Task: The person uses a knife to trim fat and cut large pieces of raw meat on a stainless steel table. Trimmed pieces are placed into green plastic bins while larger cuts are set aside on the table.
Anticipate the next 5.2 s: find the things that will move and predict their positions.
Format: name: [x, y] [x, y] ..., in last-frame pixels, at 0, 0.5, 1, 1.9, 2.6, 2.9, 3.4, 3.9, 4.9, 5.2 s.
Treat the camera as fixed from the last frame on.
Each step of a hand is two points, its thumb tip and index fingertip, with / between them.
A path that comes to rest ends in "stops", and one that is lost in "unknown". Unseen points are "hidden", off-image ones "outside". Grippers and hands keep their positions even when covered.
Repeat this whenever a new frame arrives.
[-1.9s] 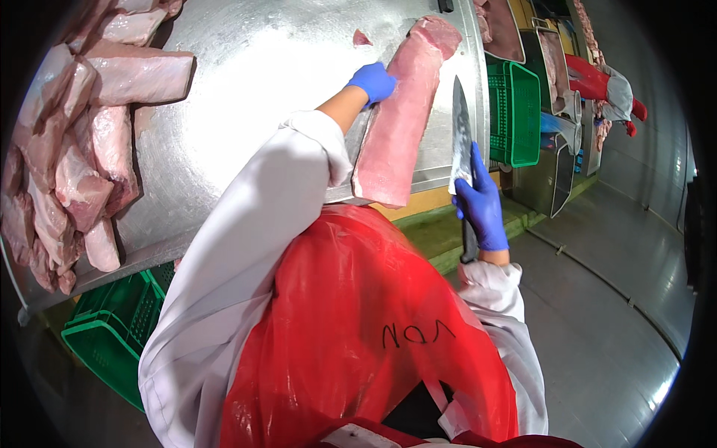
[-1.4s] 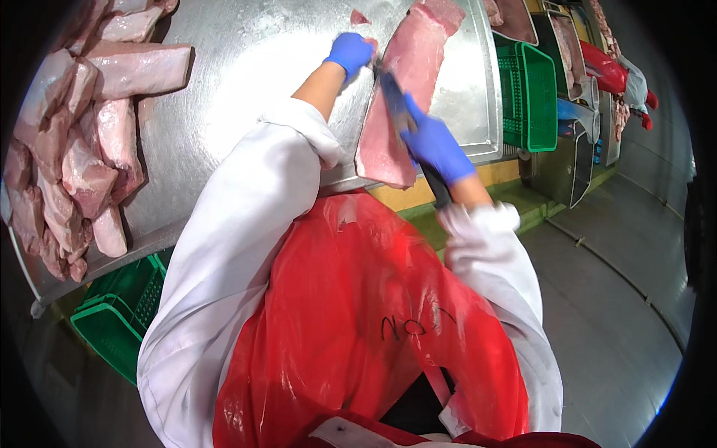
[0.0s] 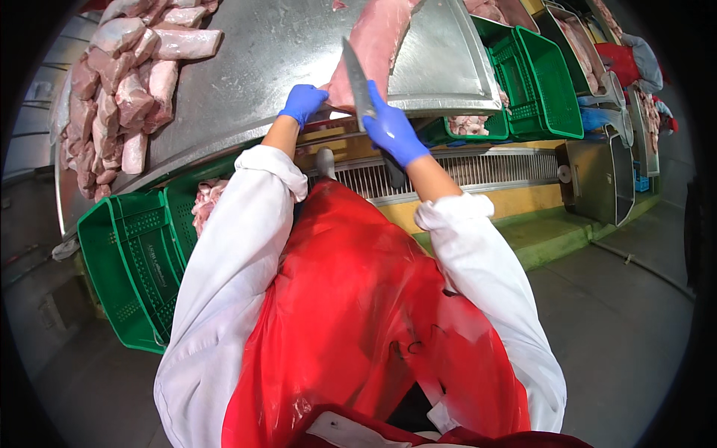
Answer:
large black-handled butcher knife: [367, 112] [319, 110] [325, 63] [344, 33] [321, 43] [350, 70] [468, 66] [393, 25] [444, 80] [476, 76]
pink trimmed pork loin: [372, 47] [361, 42] [361, 42] [339, 23] [337, 20] [362, 9] [362, 9] [378, 15] stops
left hand: [322, 97]/[316, 100] [302, 89]/[294, 94] [204, 173]/[191, 163] [301, 54]/[288, 36] [297, 76]/[282, 57] [283, 87]/[285, 76] outside [370, 51]/[346, 17] outside/[334, 5] outside
right hand: [368, 118]/[372, 85] [327, 113]/[328, 82] [329, 72]/[339, 53] [345, 37]/[353, 36] [338, 58]/[341, 60] [360, 72]/[362, 74] [469, 71]/[468, 73] [404, 36]/[404, 34] [449, 86]/[450, 84] [472, 83]/[477, 83]

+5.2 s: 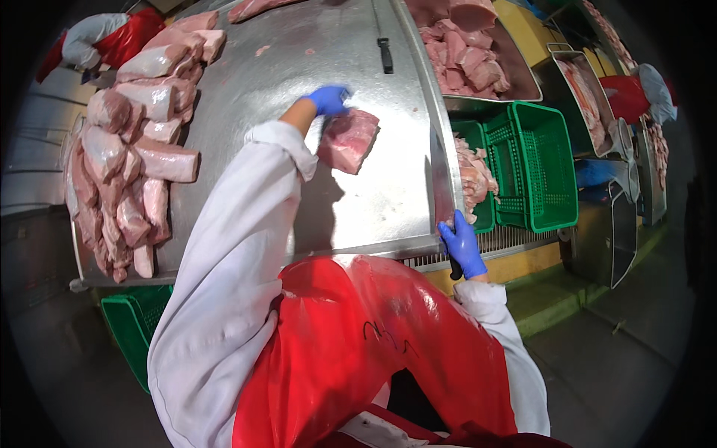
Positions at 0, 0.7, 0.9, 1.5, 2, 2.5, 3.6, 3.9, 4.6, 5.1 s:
large black-handled butcher knife: [446, 213] [339, 155] [383, 185] [345, 196] [430, 197] [463, 224] [359, 161] [288, 160] [361, 209] [390, 224]
pink trimmed pork loin: [348, 140] [348, 168] [349, 166] [337, 167] [343, 173] [343, 171] hidden hidden hidden hidden
long pork loin with white fat cap: hidden hidden hidden hidden hidden hidden [101, 117] [101, 117] [111, 117] [189, 164]
left hand: [347, 102]/[348, 92] [322, 160]/[322, 157] [319, 157]/[318, 156] [306, 162]/[307, 157] [232, 288]/[225, 272] [340, 168]/[341, 151] [191, 289]/[177, 287] [119, 138]/[98, 146] [102, 127]/[111, 121] [205, 202]/[211, 191]
right hand: [439, 223]/[446, 219] [347, 166]/[340, 137] [386, 189]/[362, 166] [364, 203]/[337, 189] [430, 211]/[430, 175] [457, 244]/[473, 213] [366, 184]/[366, 143] [298, 184]/[294, 141] [358, 233]/[375, 196] [389, 242]/[403, 207]

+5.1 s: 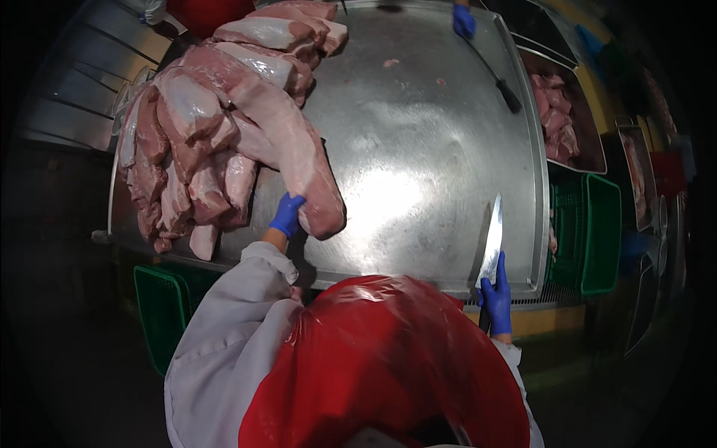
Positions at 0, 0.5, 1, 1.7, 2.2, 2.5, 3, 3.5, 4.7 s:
large black-handled butcher knife: [488, 267] [514, 260] [493, 238] [437, 129] [436, 129] [425, 158] [413, 194] [396, 258] [534, 261]
long pork loin with white fat cap: [294, 151] [360, 188] [372, 178] [394, 173] [394, 173] [392, 176] [388, 180] [384, 190] [429, 207]
left hand: [300, 196]/[306, 187] [377, 165]/[351, 144] [392, 147]/[364, 120] [412, 141]/[413, 113] [412, 140]/[415, 114] [412, 136]/[413, 111] [391, 197]/[394, 163] [387, 180]/[383, 150] [465, 160]/[454, 132]
right hand: [484, 283]/[503, 255] [508, 278]/[525, 252] [489, 244]/[496, 225] [433, 130]/[445, 108] [430, 127]/[437, 106] [424, 163]/[431, 136] [411, 197]/[422, 168] [392, 264]/[404, 234] [529, 272]/[546, 244]

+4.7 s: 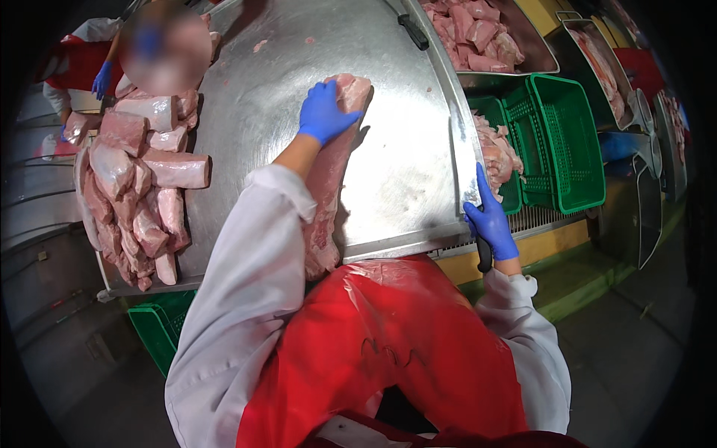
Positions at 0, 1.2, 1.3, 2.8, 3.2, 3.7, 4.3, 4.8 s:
large black-handled butcher knife: [470, 193] [377, 191] [382, 198] [302, 205] [312, 245] [285, 272] [314, 124] [298, 162]
long pork loin with white fat cap: [329, 170] [316, 170] [316, 170] [316, 170] [316, 170] [316, 170] [309, 182] [330, 181]
long thin strip of meat trimming: hidden [245, 133] [237, 136] [251, 246] [246, 252] [147, 313] hidden hidden
left hand: [350, 108]/[330, 85] [206, 118]/[208, 110] [189, 134]/[191, 127] [284, 248]/[283, 233] [249, 251]/[246, 236] [149, 319]/[139, 310] [276, 243]/[283, 252] [262, 188]/[263, 191]
right hand: [468, 207]/[481, 167] [377, 187]/[354, 157] [390, 204]/[364, 173] [304, 215]/[291, 186] [318, 249]/[292, 234] [296, 270]/[267, 263] [321, 127]/[295, 107] [307, 173]/[288, 146]

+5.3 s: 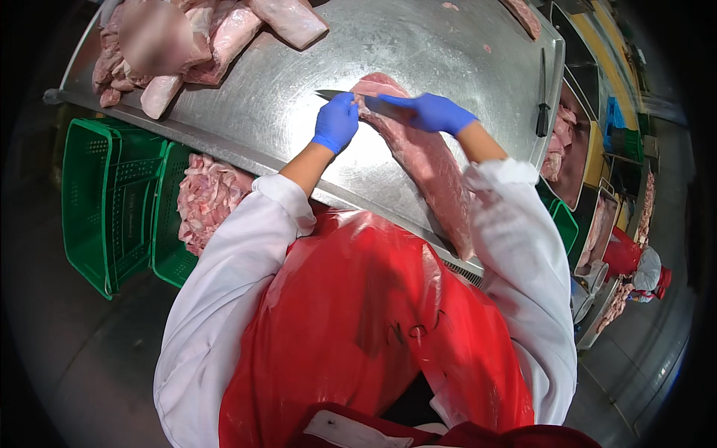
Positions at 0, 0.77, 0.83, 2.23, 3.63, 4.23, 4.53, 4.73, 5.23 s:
large black-handled butcher knife: [394, 111] [432, 124] [422, 127] [427, 219] [485, 296] [506, 268] [500, 266] [496, 266] [497, 237]
long pork loin with white fat cap: [421, 155] [427, 162] [427, 162] [427, 162] [434, 159] [447, 175] [443, 173] [448, 170] [447, 162]
left hand: [356, 102]/[353, 99] [220, 155]/[218, 152] [200, 178]/[197, 177] [377, 158]/[374, 162] [408, 141]/[413, 138] [444, 208]/[450, 197] [477, 219]/[482, 208] [482, 202]/[480, 194] [490, 184]/[487, 173]
right hand: [413, 121]/[384, 102] [454, 141]/[432, 107] [434, 140]/[411, 110] [437, 226]/[430, 196] [475, 301]/[499, 296] [494, 275]/[518, 269] [487, 273]/[513, 268] [482, 272]/[507, 267] [488, 243]/[508, 233]

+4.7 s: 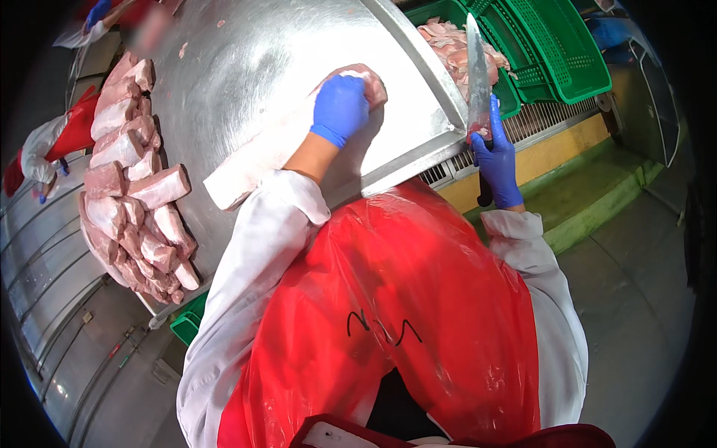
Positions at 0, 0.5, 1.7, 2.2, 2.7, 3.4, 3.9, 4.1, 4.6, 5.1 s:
large black-handled butcher knife: [479, 114] [434, 92] [405, 111] [358, 91] [336, 94] [314, 118] [323, 158] [362, 156] [311, 148] [293, 148]
long pork loin with white fat cap: [296, 134] [288, 130] [286, 135] [284, 132] [284, 131] [273, 130] [261, 151] [271, 142] [265, 145] [252, 151]
thin flap of pork fat: hidden hidden hidden hidden [302, 68] [287, 67] [237, 92] hidden hidden hidden
left hand: [369, 93]/[360, 91] [352, 72]/[340, 70] [323, 72]/[318, 73] [311, 64]/[308, 65] [291, 58]/[290, 62] [269, 41]/[270, 46] [198, 73]/[202, 79] [208, 155]/[198, 147] [251, 125]/[245, 106] [232, 101]/[234, 88]
right hand: [474, 137]/[493, 100] [433, 109]/[442, 71] [409, 117]/[378, 81] [371, 98]/[341, 71] [357, 105]/[327, 81] [324, 130]/[305, 95] [334, 167]/[318, 131] [369, 170]/[359, 129] [312, 151]/[293, 117] [294, 153]/[279, 117]

